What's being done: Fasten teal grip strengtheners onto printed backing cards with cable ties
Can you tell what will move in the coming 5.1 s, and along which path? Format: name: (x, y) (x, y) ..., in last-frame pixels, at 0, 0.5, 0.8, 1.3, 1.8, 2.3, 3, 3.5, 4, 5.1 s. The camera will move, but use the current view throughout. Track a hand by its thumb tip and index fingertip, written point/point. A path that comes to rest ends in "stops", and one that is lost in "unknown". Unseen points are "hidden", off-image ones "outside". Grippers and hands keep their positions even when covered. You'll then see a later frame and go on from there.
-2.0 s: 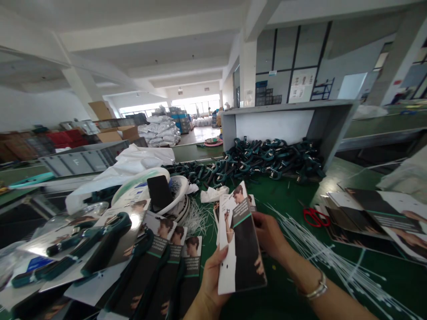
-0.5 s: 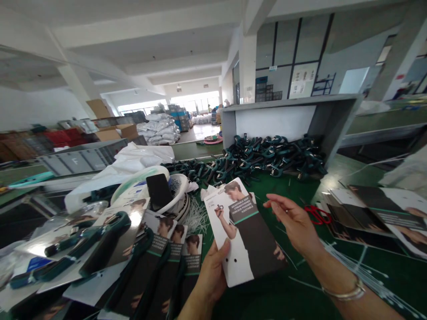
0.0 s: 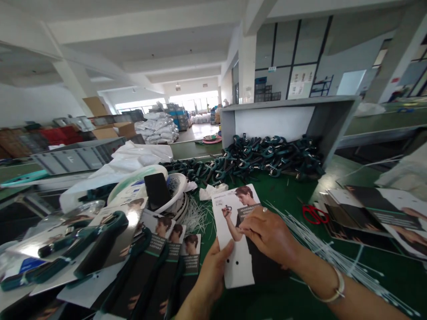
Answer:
printed backing card: (243, 236) (233, 224) (230, 224) (237, 223) (231, 224) (230, 224) (232, 233) (231, 232) (224, 224) (238, 219)
white cable tie: (239, 227) hidden hidden hidden hidden hidden (234, 227) (234, 229) hidden (243, 216)
white cable tie: hidden hidden hidden (271, 218) (247, 216) (246, 222) (248, 233) (244, 235) (236, 241) (230, 222)
left hand: (233, 241)/(231, 228) (226, 219)/(218, 208) (222, 234)/(217, 222) (229, 235)/(221, 223) (220, 235)/(215, 225) (222, 236)/(216, 224) (235, 253)/(235, 246) (220, 249)/(226, 241) (209, 250)/(210, 244) (231, 219)/(231, 222)
right hand: (241, 229)/(239, 232) (300, 226)/(302, 227) (296, 217)/(300, 225) (268, 206)/(269, 210) (248, 214)/(247, 217) (242, 223)/(244, 225) (241, 228)/(246, 238) (248, 227)/(247, 229) (248, 243)/(243, 247) (254, 234)/(247, 221)

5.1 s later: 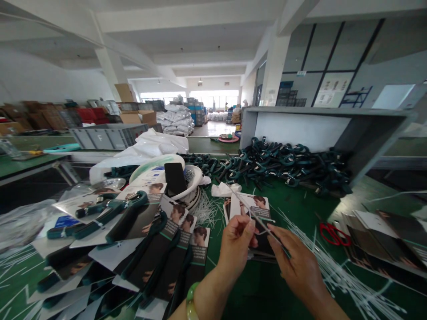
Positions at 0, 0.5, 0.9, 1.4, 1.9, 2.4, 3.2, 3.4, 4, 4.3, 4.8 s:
printed backing card: (259, 221) (257, 212) (247, 217) (253, 224) (256, 226) stops
teal grip strengthener: hidden hidden hidden hidden hidden (284, 172) (263, 215) (270, 205) (263, 197) (254, 225) (255, 227)
white cable tie: (264, 220) (259, 218) (255, 217) hidden hidden hidden hidden hidden hidden hidden (255, 206)
white cable tie: (252, 222) (258, 229) (241, 225) (228, 219) (233, 229) (232, 227) (232, 228) (232, 229) (232, 228) (235, 229) hidden
left hand: (254, 220)/(251, 222) (267, 225)/(263, 232) (251, 219)/(242, 219) (235, 224)/(235, 216) (237, 233)/(235, 219) (235, 230)/(236, 220) (233, 231)/(235, 220) (234, 232)/(234, 221) (234, 232)/(235, 221) (230, 228)/(233, 221) (257, 206)/(258, 205)
right hand: (274, 240)/(267, 225) (273, 233)/(265, 224) (269, 245)/(258, 230) (253, 223)/(251, 219) (256, 183)/(256, 180) (281, 174)/(281, 169) (282, 231)/(272, 220) (288, 215)/(283, 205) (282, 207)/(274, 199) (285, 249)/(267, 241) (259, 226)/(255, 227)

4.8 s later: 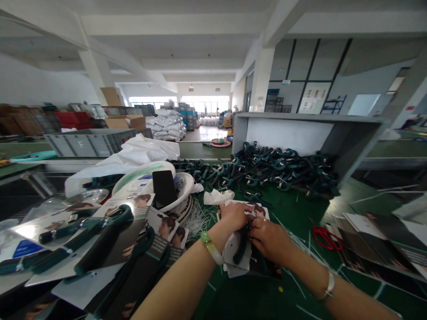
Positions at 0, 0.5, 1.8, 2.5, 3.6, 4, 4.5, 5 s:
white cable tie: (250, 215) (251, 225) (252, 226) (250, 226) (250, 222) (247, 227) stops
white cable tie: hidden hidden hidden hidden hidden (227, 245) (237, 252) (241, 243)
left hand: (252, 215)/(252, 213) (247, 224)/(254, 224) (253, 232)/(257, 227) (250, 228)/(252, 223) (250, 224)/(248, 221) (224, 240)/(216, 232) (232, 243)/(234, 242) (232, 243)/(237, 238)
right hand: (255, 237)/(251, 238) (250, 228)/(249, 231) (250, 228)/(254, 235) (248, 223)/(244, 222) (259, 238)/(253, 237) (263, 255)/(260, 256) (257, 274)/(249, 271) (248, 243)/(245, 242)

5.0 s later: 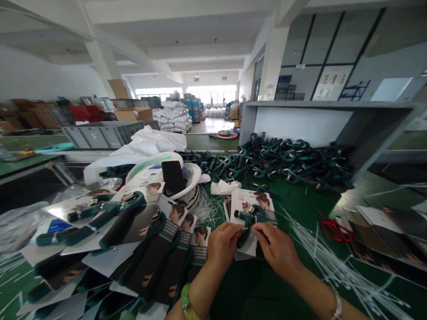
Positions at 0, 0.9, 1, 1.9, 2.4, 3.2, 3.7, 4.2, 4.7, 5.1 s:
white cable tie: (248, 230) (247, 228) (247, 228) (247, 230) (245, 230) (237, 225) (247, 228) (247, 231) (238, 231) (245, 234)
left hand: (239, 229)/(244, 226) (240, 230)/(246, 230) (241, 230)/(247, 230) (239, 230)/(246, 229) (243, 232)/(249, 230) (237, 230)/(234, 218) (247, 233)/(249, 230) (236, 230)/(240, 225) (235, 227)/(234, 227) (241, 227)/(237, 226)
right hand: (255, 230)/(251, 230) (252, 234)/(247, 225) (251, 234)/(247, 226) (250, 236)/(247, 229) (247, 239)/(241, 229) (249, 222)/(245, 225) (254, 231)/(251, 234) (258, 233)/(256, 235) (246, 242)/(244, 247) (252, 243)/(251, 249)

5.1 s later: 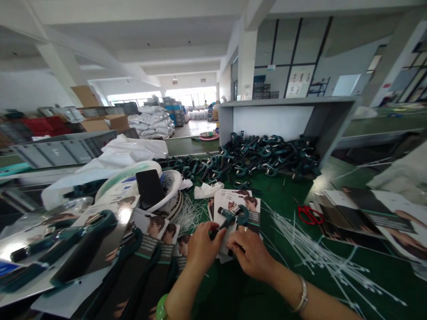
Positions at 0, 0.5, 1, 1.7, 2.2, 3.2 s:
red-handled scissors: (309, 214) (300, 211) (277, 214) (258, 217) (255, 214) (243, 233)
left hand: (221, 229)/(218, 228) (224, 233)/(219, 229) (233, 223)/(233, 226) (232, 220)/(233, 224) (234, 221)/(235, 224) (223, 229)/(219, 228)
right hand: (230, 243)/(231, 250) (303, 209)/(301, 210) (279, 217)/(273, 204) (265, 223)/(252, 217) (261, 220)/(247, 215) (245, 249)/(241, 234)

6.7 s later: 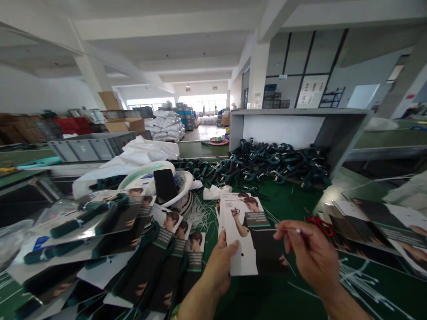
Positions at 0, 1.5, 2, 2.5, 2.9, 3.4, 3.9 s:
printed backing card: (254, 236) (255, 243) (247, 245) (218, 248) (209, 247) (240, 242) (250, 244)
white cable tie: (282, 230) hidden hidden (226, 236) (221, 238) (236, 229) (243, 231)
left hand: (241, 239)/(231, 224) (240, 249)/(237, 232) (232, 251)/(234, 237) (220, 247)/(222, 245) (211, 243)/(216, 242) (226, 246)/(225, 231) (237, 245)/(233, 228)

